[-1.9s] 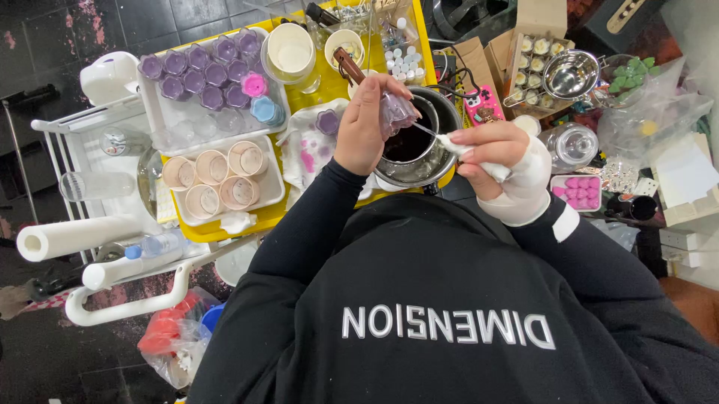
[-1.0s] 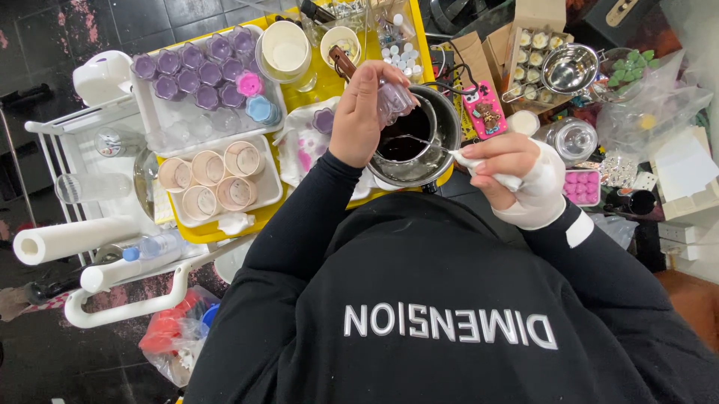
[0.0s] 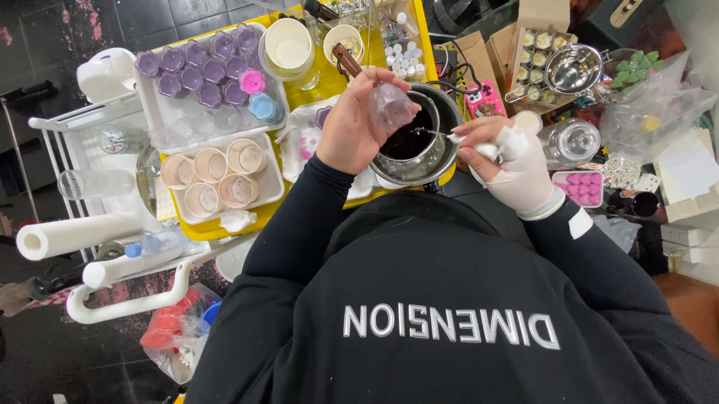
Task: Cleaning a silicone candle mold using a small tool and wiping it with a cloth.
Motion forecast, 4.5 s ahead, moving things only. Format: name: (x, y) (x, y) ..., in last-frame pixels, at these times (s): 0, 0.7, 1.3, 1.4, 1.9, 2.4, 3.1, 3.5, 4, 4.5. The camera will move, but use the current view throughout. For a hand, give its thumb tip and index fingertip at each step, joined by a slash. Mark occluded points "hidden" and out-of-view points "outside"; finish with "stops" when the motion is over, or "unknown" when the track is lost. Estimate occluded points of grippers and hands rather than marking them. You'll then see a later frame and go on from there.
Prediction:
translucent silicone candle mold: (392, 107) (388, 110) (386, 109) (381, 111) (381, 101) (395, 100) (400, 111) (395, 109) (398, 110) (406, 112)
thin metal tool with white tissue around its handle: (463, 140) (485, 139) (455, 141) (450, 142) (475, 130) (487, 132) (441, 161) (436, 148) (445, 158) (467, 139)
left hand: (367, 80)/(388, 80) (365, 86)/(387, 79) (363, 78)/(387, 76) (354, 79)/(383, 84) (358, 76)/(380, 70) (378, 75)/(393, 76) (378, 85)/(393, 88) (378, 85)/(390, 85) (382, 84)/(392, 89) (391, 85)/(397, 92)
right hand: (460, 152)/(468, 144) (500, 137)/(509, 135) (448, 149)/(457, 140) (443, 152)/(451, 142) (486, 128)/(490, 123) (512, 139)/(522, 134) (433, 188)/(449, 180) (430, 183)/(445, 172) (439, 186)/(457, 178) (468, 160)/(488, 152)

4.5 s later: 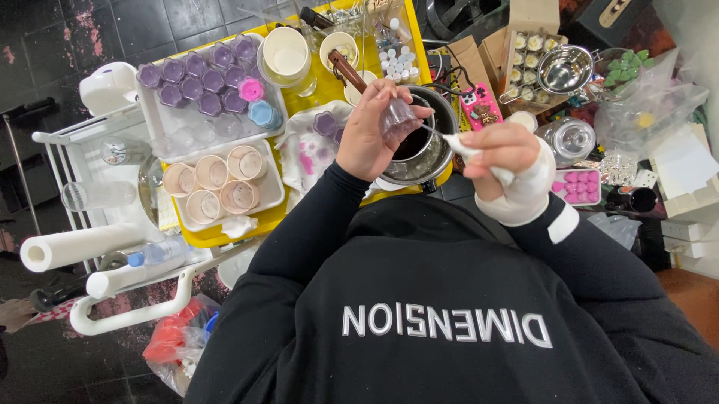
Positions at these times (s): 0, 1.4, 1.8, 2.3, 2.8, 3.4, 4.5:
thin metal tool with white tissue around its handle: (460, 144) (459, 156) (480, 143) (485, 149) (482, 153) (463, 147) (436, 152)
left hand: (385, 91)/(390, 98) (392, 83)/(403, 91) (380, 93)/(391, 99) (378, 92)/(391, 100) (374, 92)/(387, 99) (361, 77)/(387, 88) (368, 83)/(393, 94)
right hand: (460, 164)/(480, 156) (454, 170)/(467, 159) (494, 151)/(501, 146) (500, 156)/(506, 151) (494, 164)/(504, 158) (471, 163)/(486, 155) (433, 190)/(444, 180)

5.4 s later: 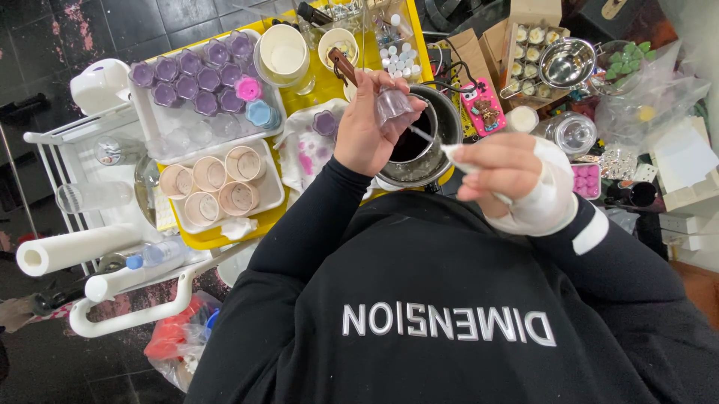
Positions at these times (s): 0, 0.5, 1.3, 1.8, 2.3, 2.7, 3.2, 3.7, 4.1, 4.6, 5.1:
thin metal tool with white tissue around its handle: (455, 154) (460, 142) (458, 144) (441, 144) (436, 156) (436, 141) (437, 144) (442, 158) (440, 142) (441, 160) (458, 142)
left hand: (357, 75)/(386, 88) (352, 76)/(385, 87) (350, 77)/(383, 90) (354, 78)/(386, 90) (365, 88)/(385, 85) (384, 84)/(404, 78) (381, 86)/(403, 78) (381, 87)/(402, 79) (383, 86)/(397, 78) (384, 90)/(396, 85) (380, 89)/(392, 83)
right hand: (454, 184)/(477, 174) (467, 158)/(487, 153) (464, 162)/(484, 159) (444, 166)/(458, 163) (434, 188)/(449, 180) (433, 174)/(450, 166) (436, 176)/(453, 168) (441, 188)/(458, 181) (437, 173)/(453, 165) (441, 190)/(454, 186) (468, 159)/(488, 160)

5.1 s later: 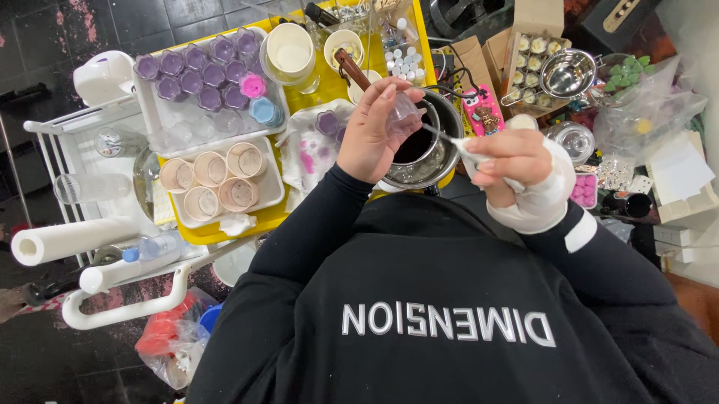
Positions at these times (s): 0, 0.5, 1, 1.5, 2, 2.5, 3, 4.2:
translucent silicone candle mold: (403, 116) (404, 114) (408, 112) (403, 105) (382, 110) (379, 102) (381, 104) (401, 115)
thin metal tool with white tissue around its handle: (465, 147) (463, 145) (454, 147) (462, 160) (455, 137) (488, 124) (463, 141) (447, 161)
left hand: (388, 92)/(401, 87) (390, 93)/(403, 87) (396, 93)/(408, 86) (393, 87)/(404, 80) (369, 95)/(380, 90) (373, 85)/(379, 78) (373, 86)/(379, 79) (381, 87)/(403, 88)
right hand: (474, 165)/(495, 166) (465, 166)/(487, 163) (453, 172)/(474, 171) (463, 184)/(480, 179) (450, 148)/(464, 139) (511, 112)/(517, 114) (465, 150)/(477, 146) (447, 191)/(464, 183)

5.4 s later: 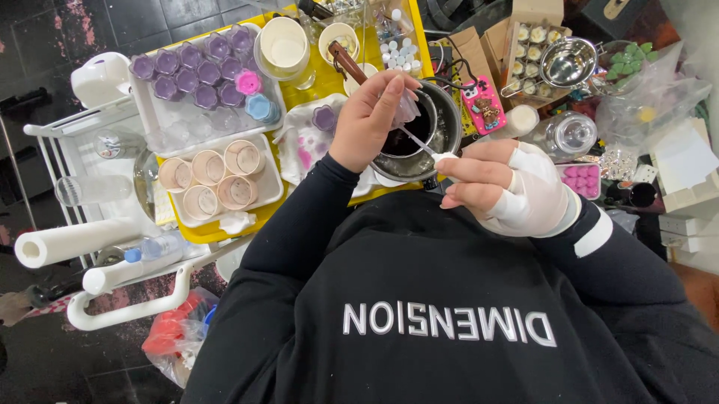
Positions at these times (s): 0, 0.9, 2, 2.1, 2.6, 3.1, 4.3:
translucent silicone candle mold: (404, 107) (404, 103) (390, 91) (392, 93) (396, 95) (399, 94) (382, 87)
thin metal tool with white tissue around its handle: (443, 160) (444, 157) (472, 157) (469, 151) (470, 140) (476, 132) (440, 150)
left hand: (396, 83)/(413, 88) (398, 76)/(415, 82) (359, 59)/(395, 65) (359, 62)/(395, 66) (360, 68)/(396, 70) (365, 68)/(398, 70) (359, 56)/(388, 62)
right hand: (439, 199)/(457, 188) (443, 193)/(456, 186) (477, 179)/(502, 176) (472, 175)/(495, 171) (479, 161)/(502, 158) (483, 152)/(510, 146) (442, 172)/(463, 167)

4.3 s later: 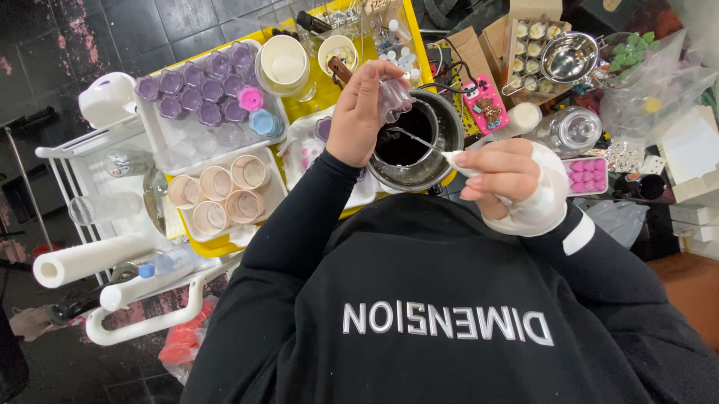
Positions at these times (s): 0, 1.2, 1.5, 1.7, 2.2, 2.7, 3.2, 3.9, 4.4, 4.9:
translucent silicone candle mold: (393, 99) (374, 95) (373, 112) (376, 120) (370, 115) (366, 119) (370, 114) (396, 117) stops
thin metal tool with white tissue around its handle: (457, 160) (464, 148) (437, 143) (444, 144) (465, 133) (462, 141) (482, 129) (437, 161) (441, 152) (447, 161)
left hand: (369, 70)/(397, 73) (338, 72)/(372, 70) (341, 91)/(366, 81) (351, 108)/(364, 85) (338, 93)/(374, 92) (340, 86)/(366, 86) (347, 88)/(363, 82) (373, 85)/(396, 95) (377, 87)/(396, 97) (373, 87)/(391, 103)
right hand: (460, 182)/(481, 177) (469, 154)/(481, 151) (430, 158)/(438, 146) (440, 156)/(453, 146) (469, 140)/(480, 125) (462, 151)/(473, 139) (497, 130)/(509, 124) (437, 189)/(453, 183) (438, 184)/(463, 175) (449, 187)/(472, 180)

